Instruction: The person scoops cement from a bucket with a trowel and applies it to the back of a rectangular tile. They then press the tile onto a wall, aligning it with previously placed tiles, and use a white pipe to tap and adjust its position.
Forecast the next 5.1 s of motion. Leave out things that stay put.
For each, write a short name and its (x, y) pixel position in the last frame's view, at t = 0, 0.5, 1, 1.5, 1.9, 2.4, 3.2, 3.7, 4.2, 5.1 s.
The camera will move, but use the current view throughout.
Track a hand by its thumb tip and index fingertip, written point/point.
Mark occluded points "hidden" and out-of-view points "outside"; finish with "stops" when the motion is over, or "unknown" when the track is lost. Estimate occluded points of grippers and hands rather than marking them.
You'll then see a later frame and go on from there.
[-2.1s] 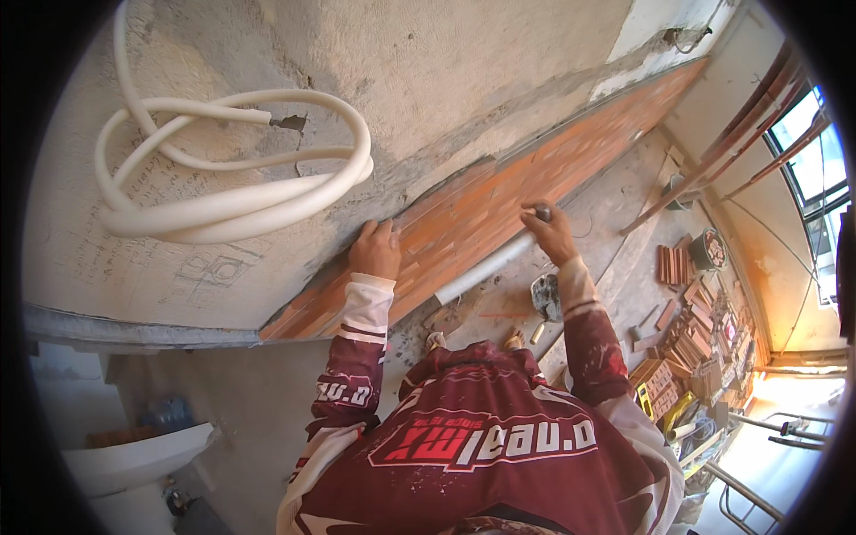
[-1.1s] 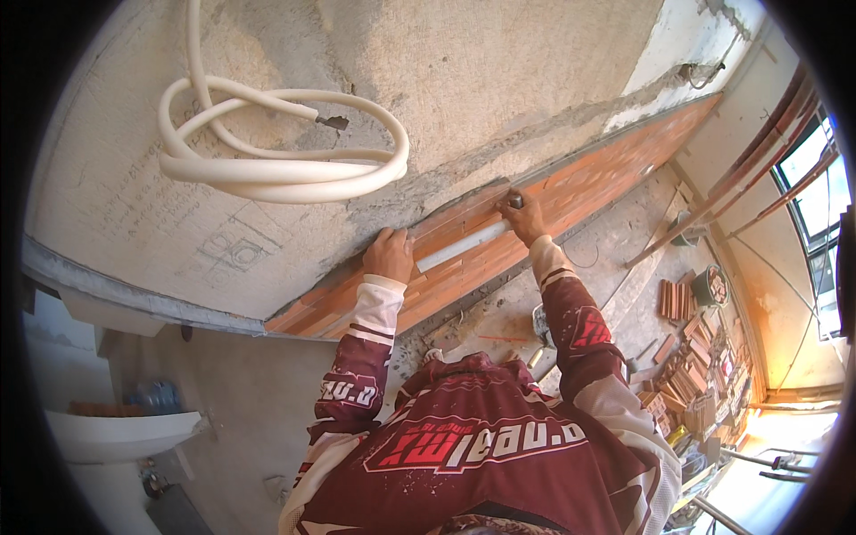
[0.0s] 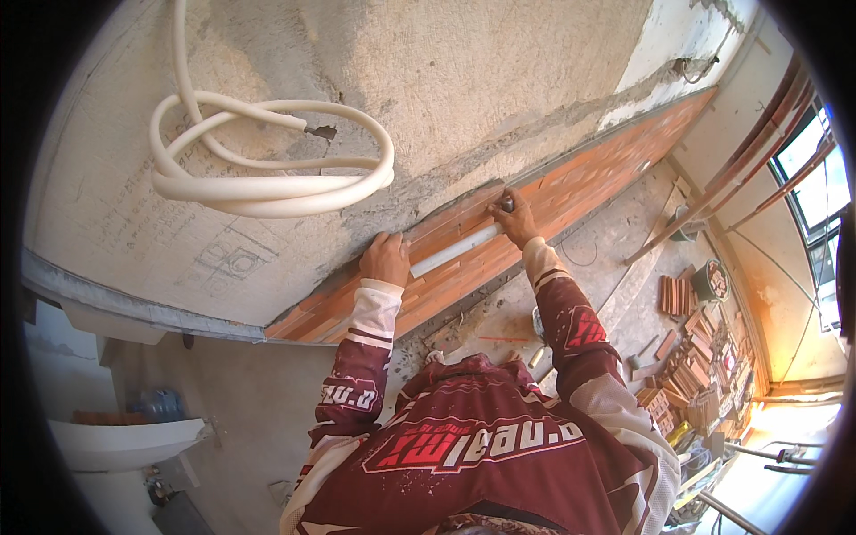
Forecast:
hammer with white pipe handle: (468, 243) (468, 246) (479, 256) (507, 266) (497, 268) (510, 299) (505, 360) (482, 380) (493, 374) (497, 335)
left hand: (406, 242)/(400, 241) (406, 243)/(400, 239) (404, 248)/(400, 237) (405, 246)/(401, 237) (404, 248)/(401, 237) (419, 310)/(414, 300) (385, 393)/(376, 392) (417, 354)/(412, 342) (470, 377)/(461, 363) (479, 355)/(463, 349)
right hand: (490, 206)/(499, 194) (490, 207)/(500, 196) (511, 227)/(517, 225) (545, 258)/(546, 267) (535, 258)/(535, 268) (536, 306)/(533, 312) (524, 368)/(529, 367) (501, 388)/(505, 388) (517, 364)/(507, 373) (567, 446)/(568, 446)

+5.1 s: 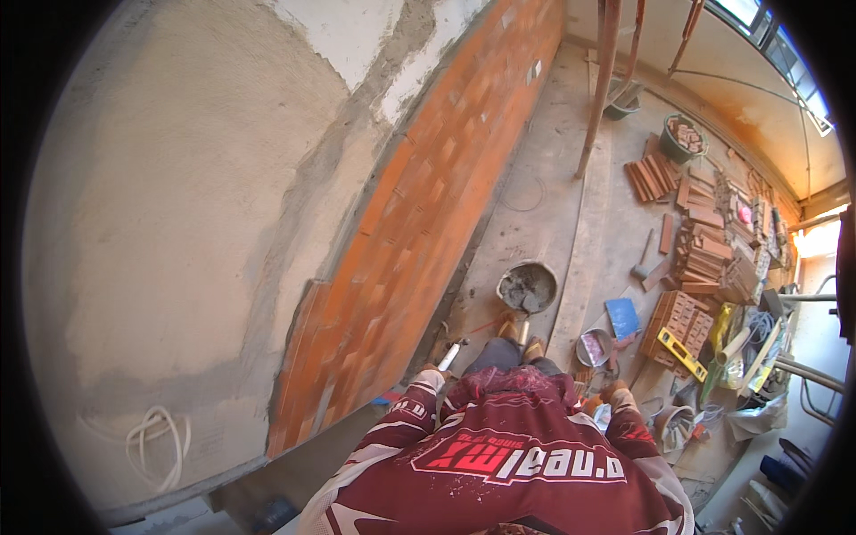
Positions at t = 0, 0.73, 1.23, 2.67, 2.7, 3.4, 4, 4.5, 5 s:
hammer with white pipe handle: (451, 354) (485, 290) (573, 250) (587, 236) stops
rectangular terracotta tile: hidden hidden hidden (563, 270) (557, 275) (502, 257) (467, 284) (421, 333) (430, 316)
left hand: (448, 376)/(435, 375) (477, 307)/(462, 309) (567, 266)/(557, 262) (534, 277)/(532, 280) (527, 283)/(531, 285) (495, 283)/(485, 280) (450, 310)/(450, 302) (416, 344)/(416, 339) (427, 328)/(426, 323)
right hand: (597, 401)/(600, 399) (624, 319)/(623, 327) (645, 215)/(651, 218) (597, 252)/(591, 255) (591, 257)/(585, 260) (520, 207)/(518, 216) (494, 235)/(492, 246) (575, 306)/(592, 316) (562, 303)/(579, 304)

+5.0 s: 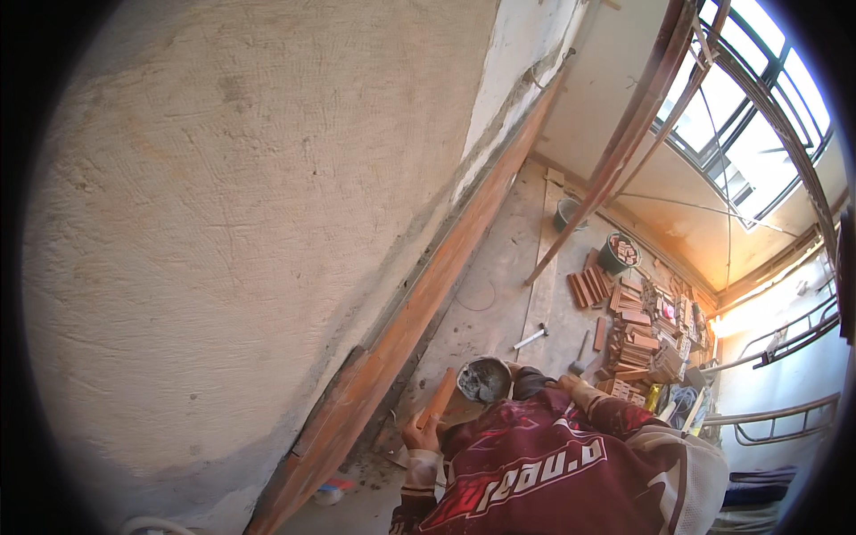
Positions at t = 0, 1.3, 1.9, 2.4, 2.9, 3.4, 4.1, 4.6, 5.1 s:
rectangular terracotta tile: (436, 403) (478, 349) (481, 349) (490, 367) (502, 360) (500, 360) (502, 359) (523, 398) (514, 450)
left hand: (435, 415)/(428, 410) (471, 363)/(464, 360) (470, 368)/(463, 358) (476, 382)/(474, 379) (496, 378)/(494, 377) (496, 379)/(493, 381) (504, 382)/(495, 376) (488, 444)/(467, 425) (421, 526)/(412, 521)
right hand: (546, 391)/(556, 392) (481, 308)/(482, 316) (491, 311)/(487, 323) (499, 326)/(497, 336) (507, 322)/(506, 333) (506, 322)/(505, 333) (505, 320)/(495, 345) (519, 367)/(518, 370) (516, 427)/(511, 431)

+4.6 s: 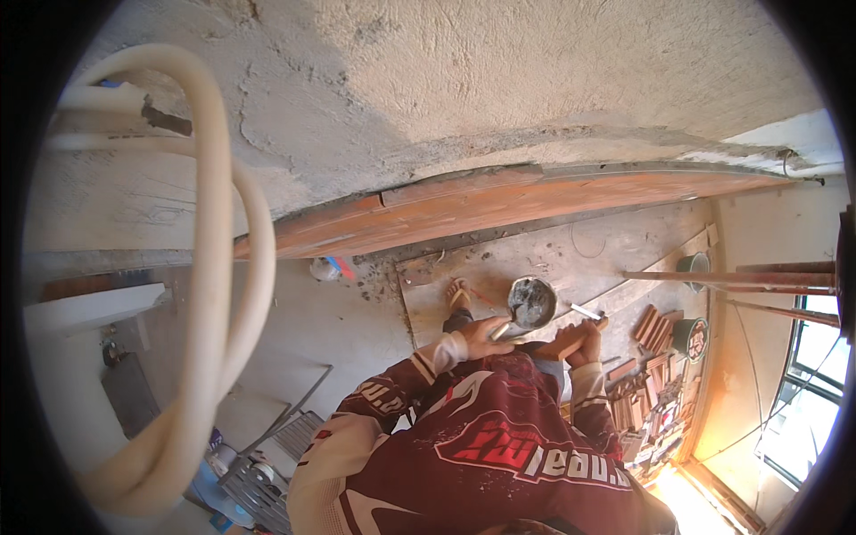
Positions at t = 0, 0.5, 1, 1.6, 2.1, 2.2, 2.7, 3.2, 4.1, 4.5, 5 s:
rectangular terracotta tile: (562, 345) (510, 376) (403, 404) (283, 360) (252, 367) (267, 353) (356, 302) (365, 292) (351, 307) (350, 316) (350, 335)
left hand: (509, 351)/(508, 319) (372, 361)/(369, 349) (318, 334)/(322, 322) (257, 317)/(255, 312) (235, 312)/(231, 313) (238, 309)/(236, 310) (319, 296)/(325, 291) (311, 305)/(311, 301) (290, 315)/(288, 314) (307, 298)/(303, 297) (293, 316)/(297, 312)
right hand: (585, 320)/(580, 321) (531, 361)/(524, 359) (391, 413)/(396, 400) (271, 370)/(279, 362) (246, 361)/(248, 353) (259, 348)/(260, 341) (363, 296)/(363, 296) (376, 289)/(375, 288) (363, 308)/(366, 301) (362, 318)/(365, 311) (361, 338)/(358, 334)

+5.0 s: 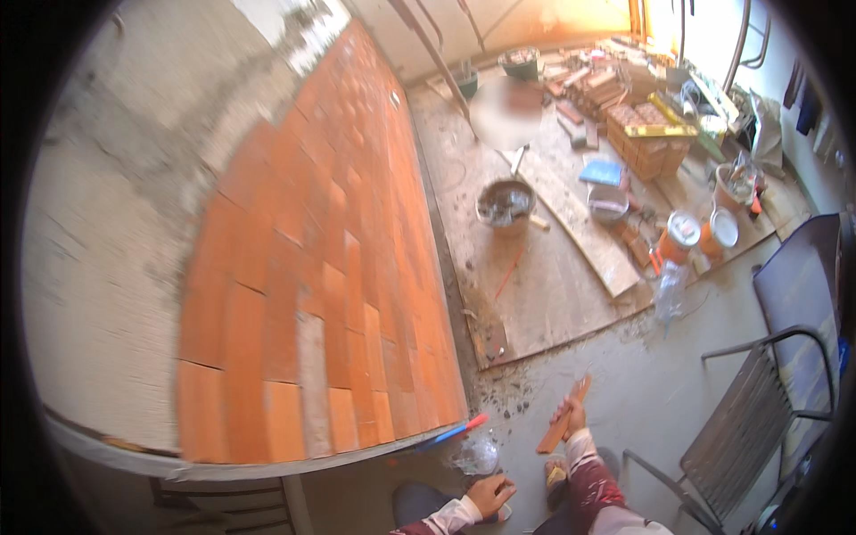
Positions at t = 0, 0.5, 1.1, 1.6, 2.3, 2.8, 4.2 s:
rectangular terracotta tile: (564, 415) (631, 479) (667, 320) (607, 116) (476, 100) (470, 208) (468, 275)
left hand: (513, 491)/(510, 485) outside/(576, 523) (667, 394)/(629, 347) (622, 167)/(599, 168) (464, 124)/(487, 126) (471, 211)/(482, 218) (472, 286)/(474, 273)
right hand: (567, 398)/(564, 403) (643, 451)/(634, 462) (661, 291)/(657, 304) (614, 68)/(602, 90) (465, 77)/(460, 97) (416, 112)/(404, 120) (343, 107)/(308, 111)

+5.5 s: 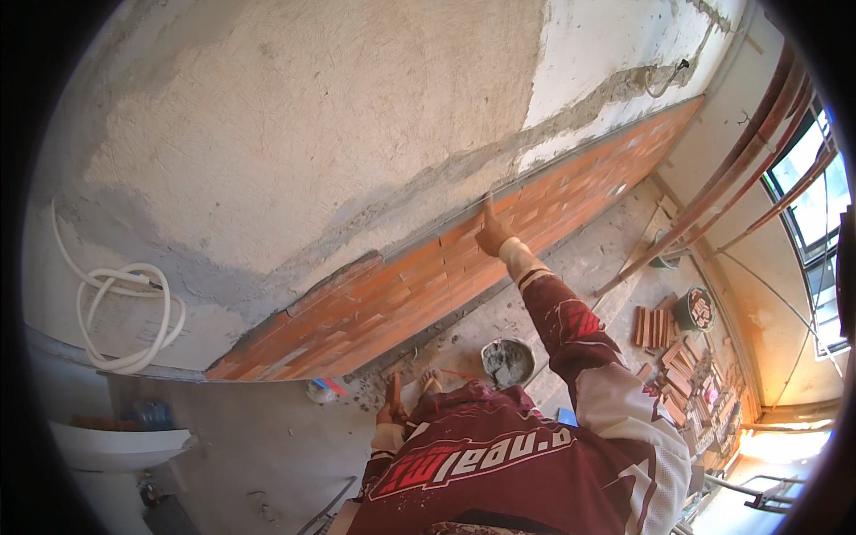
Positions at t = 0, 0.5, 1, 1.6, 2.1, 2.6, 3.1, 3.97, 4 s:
rectangular terracotta tile: (393, 397) (394, 399) (395, 395) (401, 389) (400, 407) (423, 388) (444, 396) (447, 388) (446, 386)
left hand: (387, 402)/(397, 404) (387, 404)/(396, 405) (387, 400)/(397, 402) (392, 393)/(405, 398) (387, 413)/(392, 418) (411, 394)/(408, 400) (435, 402)/(432, 408) (437, 395)/(434, 401) (438, 394)/(435, 399)
right hand: (484, 232)/(491, 193) (453, 250)/(464, 211) (412, 290)/(406, 248) (542, 358)/(542, 352) (507, 444)/(520, 446) (477, 400)/(488, 403) (505, 396)/(510, 398) (499, 377)/(500, 384) (498, 375)/(499, 384)

